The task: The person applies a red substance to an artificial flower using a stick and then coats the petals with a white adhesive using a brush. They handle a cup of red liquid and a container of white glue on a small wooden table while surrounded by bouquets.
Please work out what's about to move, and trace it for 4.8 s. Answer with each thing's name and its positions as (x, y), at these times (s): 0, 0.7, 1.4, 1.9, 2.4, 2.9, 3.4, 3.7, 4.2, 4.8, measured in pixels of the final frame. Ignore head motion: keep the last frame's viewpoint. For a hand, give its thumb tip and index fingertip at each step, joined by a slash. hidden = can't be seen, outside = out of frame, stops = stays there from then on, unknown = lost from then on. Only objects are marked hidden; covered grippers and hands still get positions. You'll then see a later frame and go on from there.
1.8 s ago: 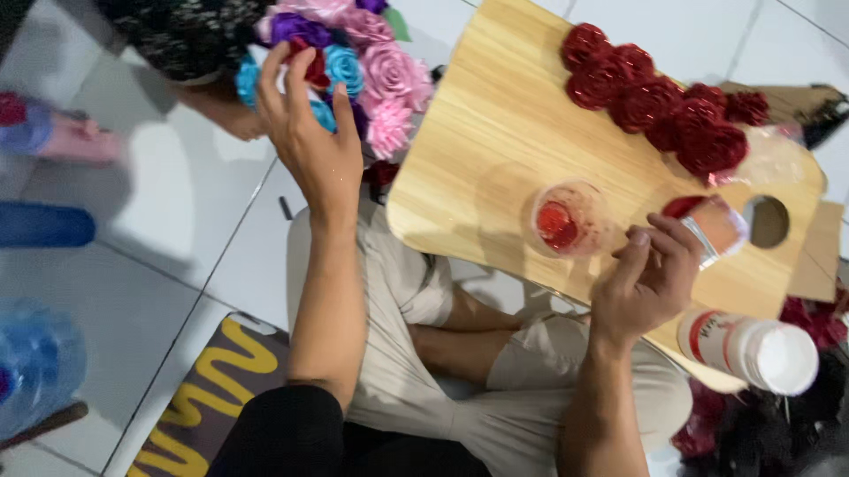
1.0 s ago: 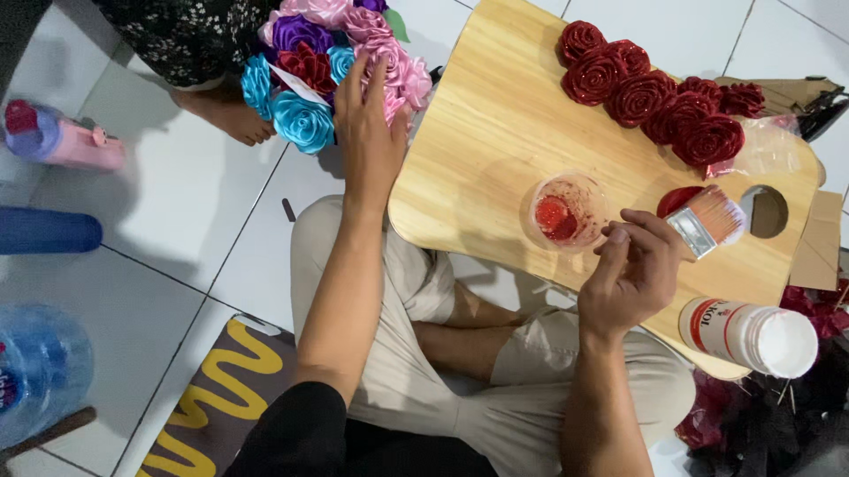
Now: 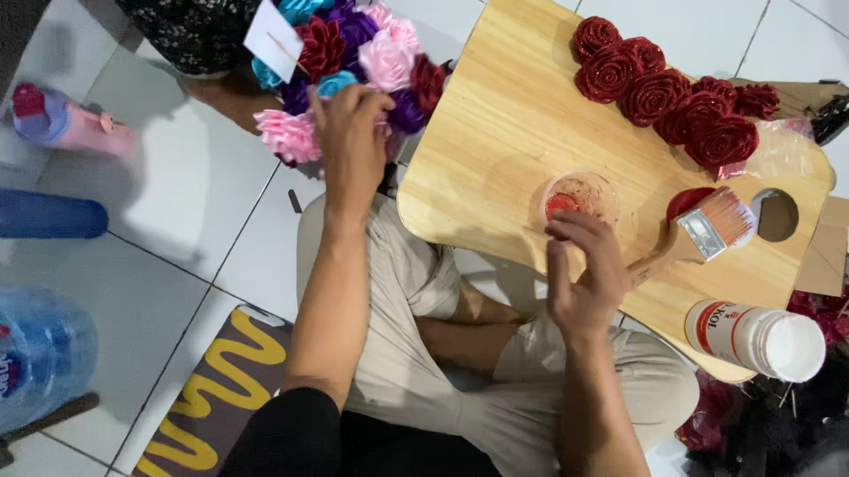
multicolored satin rose bouquet: (345, 77) (344, 85) (339, 83) (334, 108) stops
dark red satin rose on a stick: (427, 82) (405, 136) (376, 132) (395, 155) (380, 142) (377, 147) (408, 175) (570, 234) (608, 236) (606, 217)
left hand: (386, 124)/(390, 107) (403, 111)/(392, 119) (363, 131)/(366, 144) (398, 151)/(377, 156) (361, 134)/(362, 151) (365, 131)/(357, 150) (392, 163)/(381, 177) (606, 251)/(563, 233) (600, 252)/(614, 211) (558, 209)/(563, 203)
right hand: (559, 235)/(551, 229) (555, 238)/(547, 235) (555, 236)/(545, 233) (563, 239)/(549, 234) (561, 236)/(548, 232) (560, 234)/(548, 229) (562, 234)/(550, 230) (557, 262)/(600, 239) (604, 248)/(634, 239) (656, 231)/(653, 226)

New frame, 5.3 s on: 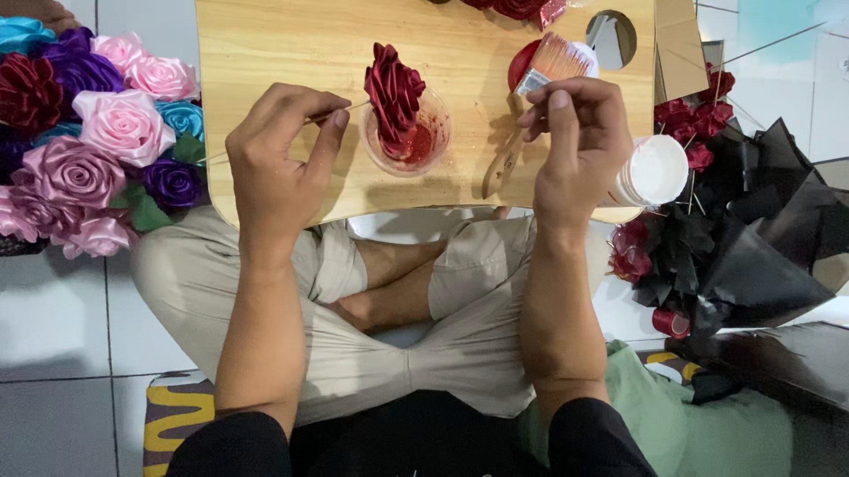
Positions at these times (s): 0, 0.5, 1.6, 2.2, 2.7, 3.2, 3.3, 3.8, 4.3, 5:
dark red satin rose on a stick: (393, 95) (398, 100) (381, 99) (366, 95) (378, 103) (396, 112) (400, 117) (414, 130) (412, 130) (426, 137)
wide wooden-handled paintbrush: (536, 86) (536, 86) (631, 60) (532, 102) (505, 110) (745, 168) (733, 166) (691, 176) (751, 188) (684, 176)
left hand: (341, 105)/(342, 104) (346, 109)/(348, 110) (344, 108)/(346, 108) (331, 114)/(342, 120) (343, 122)/(353, 128) (366, 134)/(368, 132) (375, 135)/(372, 134) (387, 143)/(386, 148) (385, 148)/(381, 151) (398, 151)/(398, 152)
right hand: (564, 92)/(555, 92) (546, 94)/(540, 97) (657, 100)/(646, 93) (636, 155)/(595, 139) (601, 151)/(569, 148) outside/(799, 195) outside/(779, 192) (733, 200)/(712, 200) (834, 222)/(788, 220) (804, 279)/(751, 234)

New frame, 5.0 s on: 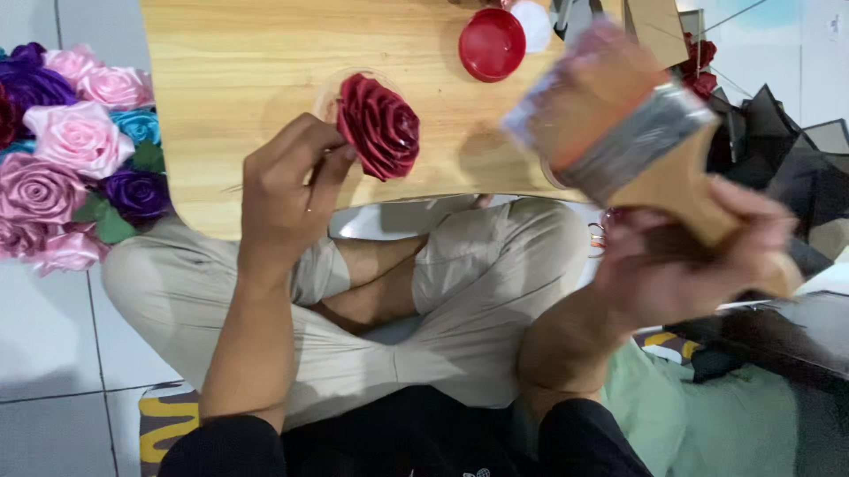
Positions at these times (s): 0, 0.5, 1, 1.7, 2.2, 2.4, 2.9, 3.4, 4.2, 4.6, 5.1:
dark red satin rose on a stick: (378, 126) (356, 113) (356, 122) (348, 119) (351, 124) (340, 130) (333, 120) (344, 116) (341, 118) (348, 116) (356, 117)
wide wooden-handled paintbrush: (639, 146) (507, 131) (499, 130) (464, 144) (461, 145) (456, 159) (488, 142) (503, 115) (494, 130) (460, 146) (468, 143)
left hand: (351, 142)/(351, 143) (323, 134)/(340, 130) (316, 131)/(335, 136) (314, 134)/(331, 146) (317, 129)/(334, 142) (319, 135)/(332, 154) (310, 134)/(328, 155) (316, 131)/(326, 158) (315, 132)/(323, 164) (315, 129)/(330, 137) (321, 132)/(336, 143)
right hand: (762, 243)/(710, 201) (611, 172)/(572, 173) (594, 181)/(560, 174) (567, 175)/(525, 169) (567, 172)/(524, 170) (561, 212)/(541, 196) (602, 182)/(564, 172) (604, 176)/(564, 156) (602, 178)/(559, 163) (561, 181)/(524, 177) (567, 186)/(530, 176)

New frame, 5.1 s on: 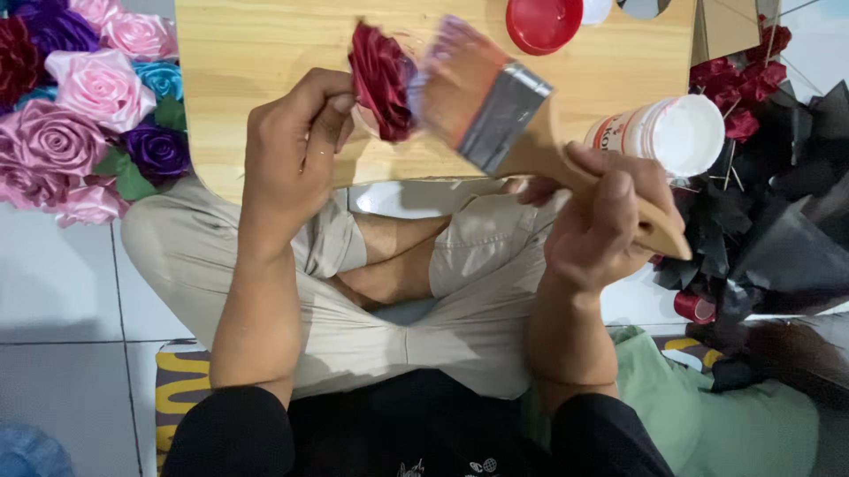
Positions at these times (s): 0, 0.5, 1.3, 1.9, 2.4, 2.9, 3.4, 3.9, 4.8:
dark red satin rose on a stick: (382, 81) (394, 102) (391, 109) (394, 108) (389, 102) (419, 127) (402, 116) (363, 103) (361, 94)
wide wooden-handled paintbrush: (505, 118) (752, 140) (745, 147) (796, 150) (791, 159) (810, 171) (842, 142) (541, 100) (494, 135)
left hand: (343, 94)/(358, 108) (358, 121)/(362, 153) (354, 133)/(366, 156) (368, 120)/(370, 154) (358, 115)/(365, 144) (390, 138)/(386, 167) (379, 127)/(370, 157) (334, 103)/(347, 106) (329, 96)/(354, 121)
right hand: (615, 175)/(572, 160) outside/(803, 220) (847, 186)/(772, 186) outside/(817, 207) outside/(819, 212) outside/(835, 229) outside (706, 164)/(652, 161) (607, 183)/(567, 178)

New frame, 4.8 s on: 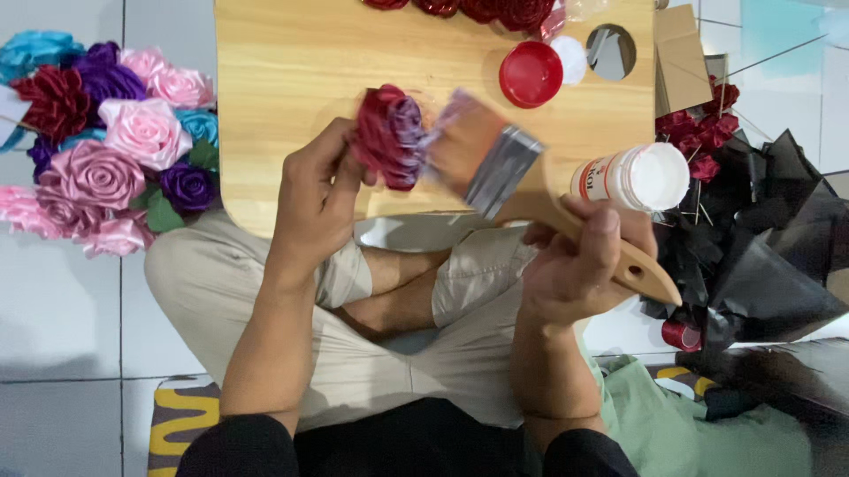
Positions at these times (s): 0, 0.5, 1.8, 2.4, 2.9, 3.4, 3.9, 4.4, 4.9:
dark red satin rose on a stick: (390, 136) (400, 142) (410, 140) (406, 142) (430, 160) (404, 152) (404, 156) (407, 157) (377, 138)
wide wooden-handled paintbrush: (504, 172) (513, 169) (491, 189) (518, 186) (540, 147) (515, 176) (512, 169) (501, 171) (571, 151)
left hand: (364, 138)/(382, 159) (371, 145)/(385, 158) (380, 139)/(395, 144) (372, 143)/(384, 138) (390, 160)/(407, 158) (369, 152)/(386, 152) (376, 151)/(388, 165) (375, 156)/(386, 165) (357, 153)/(377, 142)
right hand: (600, 211)/(566, 209) (616, 214)/(583, 210) (596, 212)/(562, 221) (624, 211)/(585, 218) (637, 201)/(603, 197) (631, 197)/(589, 204) (622, 194)/(586, 199) (595, 193)/(561, 199) (674, 215)/(628, 208)

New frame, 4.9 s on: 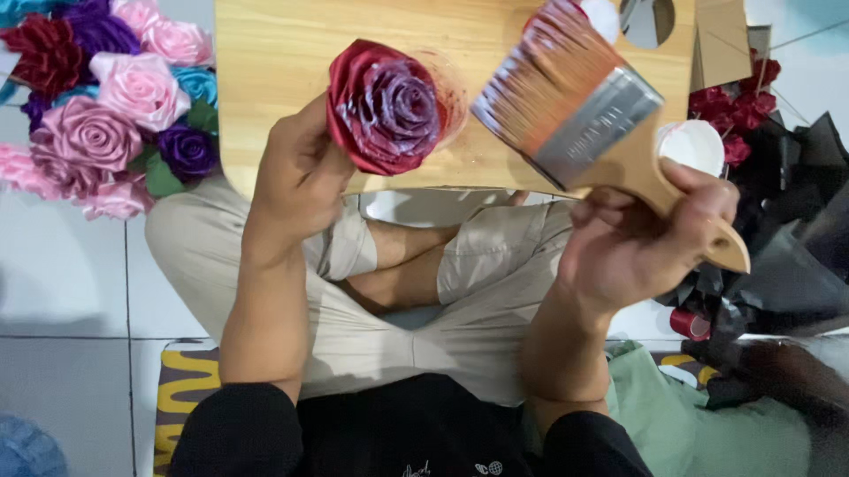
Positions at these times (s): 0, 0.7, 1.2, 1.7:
dark red satin rose on a stick: (385, 107) (370, 131) (396, 130) (415, 111)
wide wooden-handled paintbrush: (597, 127) (562, 142) (522, 165) (551, 140)
left hand: (362, 123)/(384, 112) (353, 160)/(343, 189) (365, 142)/(387, 162) (392, 130)/(399, 152)
right hand: (709, 203)/(657, 192) (681, 206)/(636, 191) (643, 214)/(598, 198) (660, 217)/(629, 201)

